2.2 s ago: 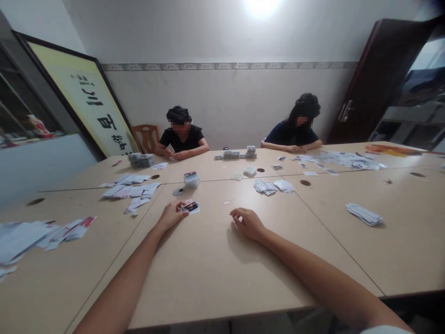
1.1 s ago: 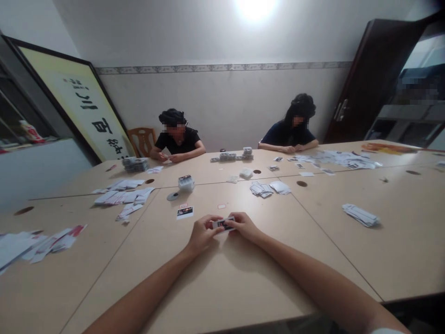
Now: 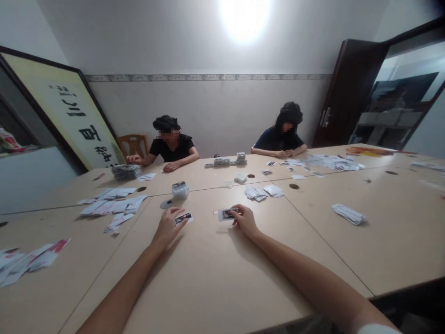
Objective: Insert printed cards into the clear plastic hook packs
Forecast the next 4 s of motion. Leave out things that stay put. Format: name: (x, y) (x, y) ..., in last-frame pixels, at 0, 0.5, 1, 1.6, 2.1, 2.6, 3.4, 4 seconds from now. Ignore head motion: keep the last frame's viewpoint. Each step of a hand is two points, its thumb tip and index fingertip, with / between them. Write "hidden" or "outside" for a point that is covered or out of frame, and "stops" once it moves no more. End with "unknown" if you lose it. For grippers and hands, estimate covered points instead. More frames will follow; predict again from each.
black printed sticker card: (227, 214) (220, 191) (216, 188) (216, 189) (216, 190) (216, 190) (216, 191) (220, 192)
thick stack of clear plastic packs: (241, 178) (241, 178) (238, 179) (254, 173) (267, 175) (282, 176) stops
thin stack of clear plastic packs: (229, 184) (229, 184) (229, 184) (229, 184) (229, 184) (229, 184) (220, 202) (220, 201)
left hand: (189, 218)/(187, 213) (218, 187)/(216, 186) (210, 187)/(207, 187) (210, 188)/(207, 188) (208, 188)/(206, 188) (209, 187)/(206, 188) (211, 187)/(209, 187) (217, 188)/(215, 186)
right hand: (229, 211)/(230, 213) (225, 183)/(227, 181) (236, 179)/(240, 175) (253, 172)/(258, 170) unknown

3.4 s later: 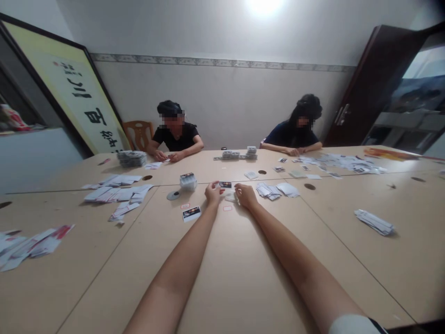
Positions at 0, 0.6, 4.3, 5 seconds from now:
black printed sticker card: (225, 185) (229, 186) (234, 183) (230, 184)
left hand: (220, 180)/(218, 180) (227, 181)/(224, 179) (255, 178)/(244, 130) (226, 176)/(230, 181)
right hand: (233, 187)/(234, 184) (237, 180)/(235, 180) (233, 165)/(237, 170) (230, 172)/(233, 173)

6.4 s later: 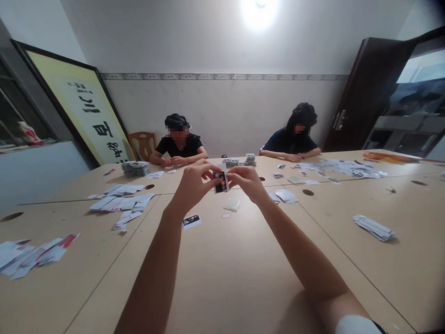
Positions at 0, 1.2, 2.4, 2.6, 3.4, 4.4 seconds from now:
black printed sticker card: (220, 182) (225, 188) (230, 189) (231, 188) (231, 181) (236, 171)
white backing sheet: (221, 171) (223, 172) (226, 171) (227, 170) (233, 166) (242, 158)
left hand: (225, 177)/(223, 175) (225, 177)/(226, 179) (231, 183)/(231, 187) (231, 183)/(232, 187) (231, 192)/(235, 192) (228, 177)/(236, 177)
right hand: (224, 175)/(225, 180) (228, 181)/(230, 183) (234, 178)/(236, 181) (234, 176)/(237, 179) (238, 166)/(239, 170) (247, 160)/(247, 162)

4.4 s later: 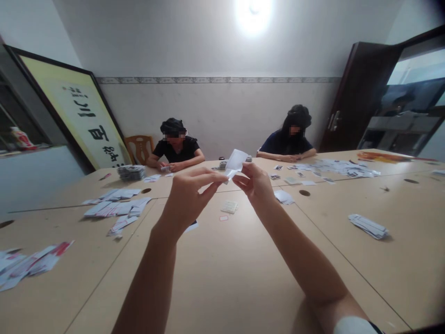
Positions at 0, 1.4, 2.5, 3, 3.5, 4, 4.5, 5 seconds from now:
black printed sticker card: (232, 174) (204, 175) (230, 176) (236, 179) (236, 178) (239, 180) (231, 174) (221, 174)
white backing sheet: (237, 161) (254, 153) hidden (287, 190) (285, 194) (281, 196) stops
left hand: (223, 180)/(230, 180) (210, 173)/(197, 168) (221, 159)/(235, 172) (236, 175)/(237, 169) (237, 175)/(236, 170) (242, 180)/(239, 172) (242, 180)/(232, 172) (236, 179)/(217, 169)
right hand: (242, 163)/(243, 165) (260, 153)/(262, 159) unknown

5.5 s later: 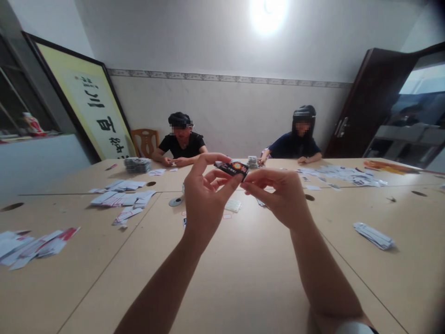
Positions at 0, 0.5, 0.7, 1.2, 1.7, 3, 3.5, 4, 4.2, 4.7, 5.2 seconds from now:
black printed sticker card: (232, 169) (232, 169) (231, 169) (231, 170) (232, 169) (229, 167) (196, 157) (199, 157) (201, 157) (210, 161) (210, 161)
left hand: (249, 174)/(231, 164) (249, 174)/(231, 164) (250, 173)/(231, 163) (249, 174)/(231, 164) (249, 175)/(231, 163) (243, 175)/(230, 161) (212, 165)/(199, 148) unknown
right hand: (241, 184)/(242, 188) (242, 184)/(244, 189) (243, 183)/(245, 189) (247, 181)/(247, 187) (254, 179)/(253, 184) (276, 165)/(277, 170) (277, 159)/(278, 162) (295, 172)/(295, 170) (306, 175)/(306, 178) (316, 174)/(310, 175) (310, 172)/(315, 174)

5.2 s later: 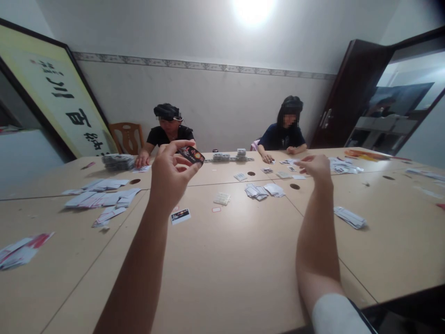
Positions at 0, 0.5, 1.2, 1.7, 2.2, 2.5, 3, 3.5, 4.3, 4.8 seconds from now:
black printed sticker card: (191, 155) (189, 154) (104, 137) (111, 138) (129, 139) (134, 141) (135, 140) (194, 154) (211, 157) (194, 159)
left hand: (203, 164)/(196, 145) (201, 163)/(193, 145) (137, 146)/(101, 121) (148, 151)/(107, 121) (162, 150)/(125, 124) (156, 151)/(131, 125) (164, 149)/(134, 124) (206, 165)/(199, 143) (219, 167)/(212, 156) (200, 155)/(191, 158)
right hand: (294, 163)/(298, 164) (287, 156)/(293, 160) (280, 141)/(279, 149) (281, 139)/(280, 145) (299, 133)/(306, 140) (325, 129)/(327, 141) (347, 156)/(341, 154) (290, 182)/(292, 183) (205, 160)/(213, 154) (197, 158)/(202, 154)

